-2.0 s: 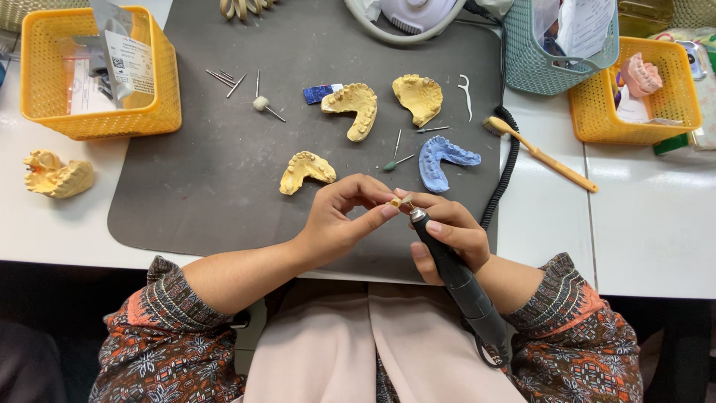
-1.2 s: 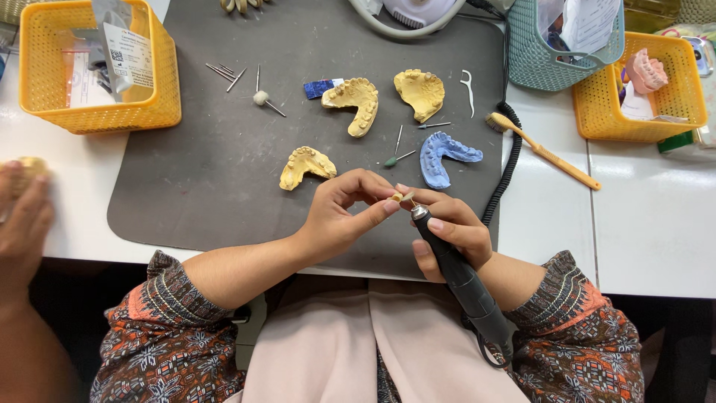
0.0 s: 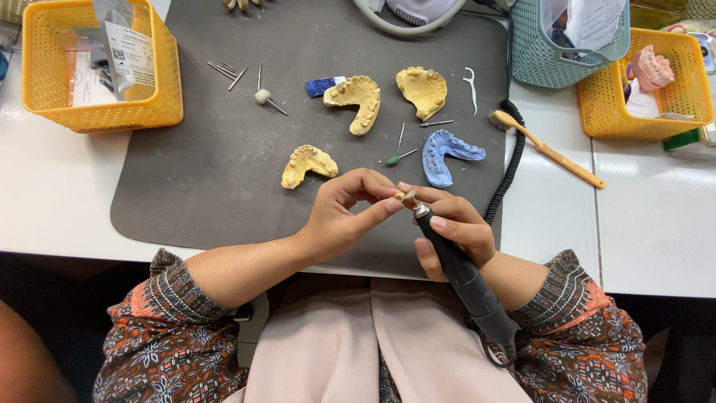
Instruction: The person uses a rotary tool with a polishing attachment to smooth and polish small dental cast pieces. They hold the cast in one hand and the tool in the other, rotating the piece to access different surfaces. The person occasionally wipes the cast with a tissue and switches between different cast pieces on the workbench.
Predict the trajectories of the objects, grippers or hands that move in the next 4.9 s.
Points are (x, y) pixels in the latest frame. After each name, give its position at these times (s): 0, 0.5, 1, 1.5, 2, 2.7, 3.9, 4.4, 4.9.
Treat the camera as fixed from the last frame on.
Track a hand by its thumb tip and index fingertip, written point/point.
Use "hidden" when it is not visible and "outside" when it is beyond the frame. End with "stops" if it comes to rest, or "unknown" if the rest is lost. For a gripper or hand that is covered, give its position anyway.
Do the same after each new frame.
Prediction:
black rotary handpiece: (465, 276) (469, 305) (470, 289) (455, 259) (467, 247) (471, 223) (385, 309) (352, 385) outside
small beige dental bridge: (398, 197) (401, 221) (393, 205) (379, 180) (390, 170) (396, 153) (329, 228) (297, 286) (277, 320)
small grinding disc bit: (411, 196) (414, 221) (420, 204) (407, 178) (418, 168) (423, 147) (336, 226) (302, 290) (293, 325)
left hand: (402, 206)/(400, 200) (398, 229)/(398, 221) (382, 211)/(394, 204) (369, 184)/(385, 180) (383, 174)/(398, 169) (388, 156)/(401, 150) (322, 242)/(320, 232) (292, 297)/(289, 287) (279, 328)/(276, 308)
right hand: (430, 238)/(449, 221) (427, 261)/(446, 247) (428, 246)/(451, 226) (417, 223)/(439, 201) (427, 211)/(450, 190) (428, 192)/(452, 169) (346, 270)/(354, 257) (318, 328)/(322, 323) (310, 364)/(316, 360)

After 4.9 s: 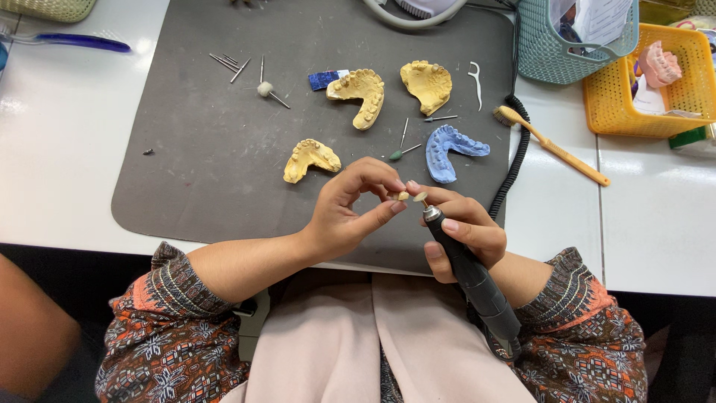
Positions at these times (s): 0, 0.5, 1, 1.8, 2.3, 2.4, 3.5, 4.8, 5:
black rotary handpiece: (474, 279) (470, 288) (463, 289) (444, 346) (442, 357) (443, 363) outside outside outside
small beige dental bridge: (402, 196) (401, 207) (393, 207) (365, 257) (363, 278) (364, 282) (341, 326) (297, 380) hidden
small grinding disc bit: (421, 197) (415, 205) (404, 204) (388, 255) (378, 269) (379, 274) (374, 321) (336, 366) (360, 335)
left hand: (402, 205)/(402, 184) (403, 220)/(394, 200) (396, 222)/(386, 201) (371, 267)/(359, 249) (371, 288)/(357, 273) (372, 292)/(358, 276) (352, 336)/(338, 320) (306, 388)/(301, 378) (314, 352)/(314, 351)
right hand: (432, 238)/(452, 219) (425, 250)/(445, 232) (416, 247)/(436, 231) (403, 295)/(422, 282) (397, 311)/(416, 297) (398, 314)/(415, 301) (393, 364)/(413, 351) outside/(371, 390) (379, 379)/(394, 359)

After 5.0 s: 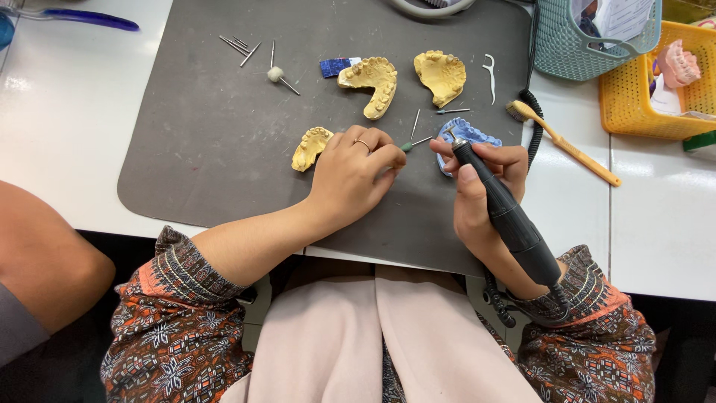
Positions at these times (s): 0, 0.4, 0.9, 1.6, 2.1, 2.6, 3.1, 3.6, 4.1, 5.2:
black rotary handpiece: (505, 213) (488, 228) (506, 230) (450, 225) (464, 231) (463, 218) (466, 220) (463, 247) (459, 257) (441, 244)
small grinding disc bit: (447, 130) (433, 149) (462, 144) (466, 140) (486, 144) (486, 133) (489, 136) hidden hidden (387, 167)
left hand: (391, 171)/(394, 163) (373, 189)/(371, 186) (384, 187)/(391, 183) (445, 263)/(462, 247) (457, 262)/(470, 259) (461, 248)/(470, 249) (466, 251)/(436, 252) (458, 278)/(460, 275) (445, 289)/(453, 281) (423, 276)/(436, 271)
right hand: (466, 168)/(479, 155) (449, 187)/(464, 169) (465, 184)/(485, 170) (466, 194)/(494, 150) (476, 216)/(428, 213) (468, 207)/(436, 202) (463, 207)/(445, 203) (534, 138)/(493, 143) (424, 174)/(419, 143) (394, 144)/(397, 133)

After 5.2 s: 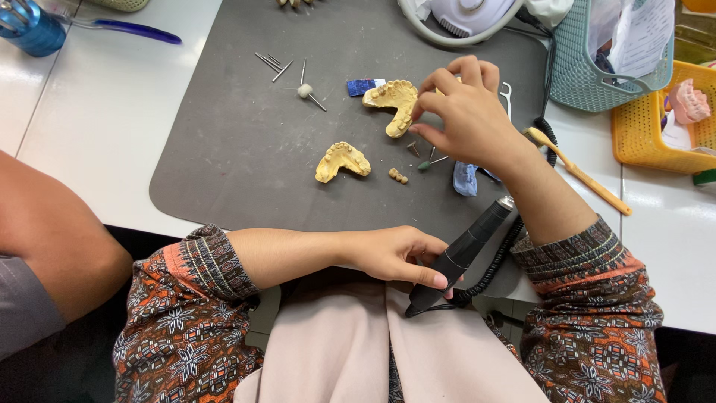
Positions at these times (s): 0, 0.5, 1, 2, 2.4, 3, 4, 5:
black rotary handpiece: (464, 249) (445, 249) (431, 227) (444, 217) (442, 197) (432, 217) (527, 195) (545, 172)
small beige dental bridge: (398, 176) (398, 176) (398, 176) (398, 176) (398, 176) (398, 176) (398, 176) (422, 160)
white fluffy polishing bit: (305, 92) (360, 74) (448, 46) (492, 138) (474, 115) (485, 155) (496, 107) (496, 100)
left hand: (441, 284)/(456, 281) (419, 288)/(445, 281) (414, 266)/(440, 255) (430, 251)/(453, 238) (432, 223)/(454, 218) (433, 260)/(419, 260) (443, 229)/(439, 212) (430, 152)/(432, 146)
right hand: (415, 132)/(419, 119) (307, 109)/(281, 89) (444, 60)/(445, 39) (490, 150)/(495, 134) (450, 196)/(429, 183) (449, 229)/(423, 212) (493, 161)/(531, 151) (516, 149)/(523, 122)

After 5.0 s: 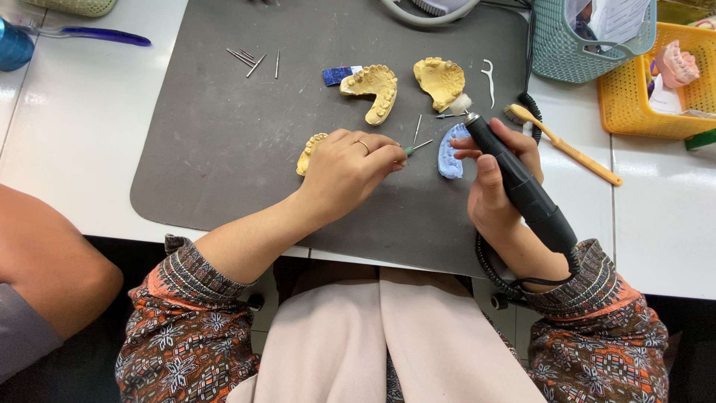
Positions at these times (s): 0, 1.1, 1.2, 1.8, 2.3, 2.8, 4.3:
black rotary handpiece: (521, 185) (501, 233) (501, 233) (498, 230) (499, 226) (505, 220) (497, 217)
small beige dental bridge: (401, 163) (416, 177) (416, 177) (417, 177) (417, 175) stops
white fluffy polishing bit: (461, 104) (441, 160) (440, 160) (437, 159) (437, 155) (445, 146) (437, 147)
left hand: (394, 167)/(395, 161) (420, 182)/(422, 164) (420, 181)/(421, 163) (422, 180)/(422, 161) (422, 177)/(421, 159) (425, 171)/(424, 152) (424, 169)/(422, 154)
right hand: (487, 160)/(494, 127) (459, 213)/(479, 186) (459, 213)/(479, 185) (455, 210)/(476, 184) (455, 205)/(475, 178) (462, 199)/(480, 175) (452, 200)/(471, 173)

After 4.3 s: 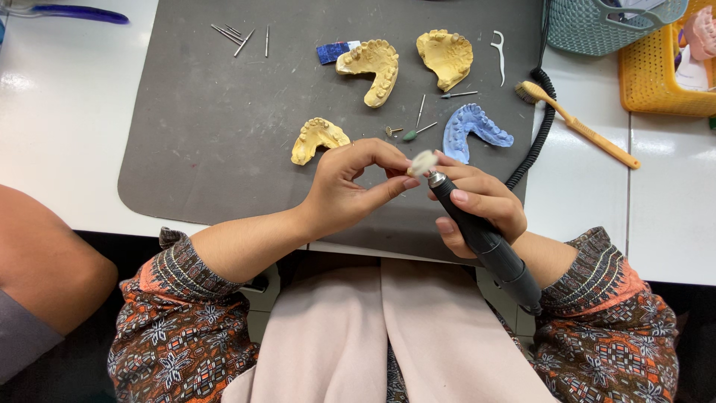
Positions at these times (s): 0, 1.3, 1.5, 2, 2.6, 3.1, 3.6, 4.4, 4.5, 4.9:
white fluffy polishing bit: (423, 163) (425, 164) (430, 160) (424, 163) (421, 163) (419, 163) (420, 163) (438, 155) stops
right hand: (440, 217)/(457, 192) (441, 217)/(459, 194) (446, 215)/(466, 192) (440, 218)/(459, 195) (438, 217)/(454, 194) (435, 217)/(454, 194) (437, 216)/(455, 192) (451, 214)/(473, 191) stops

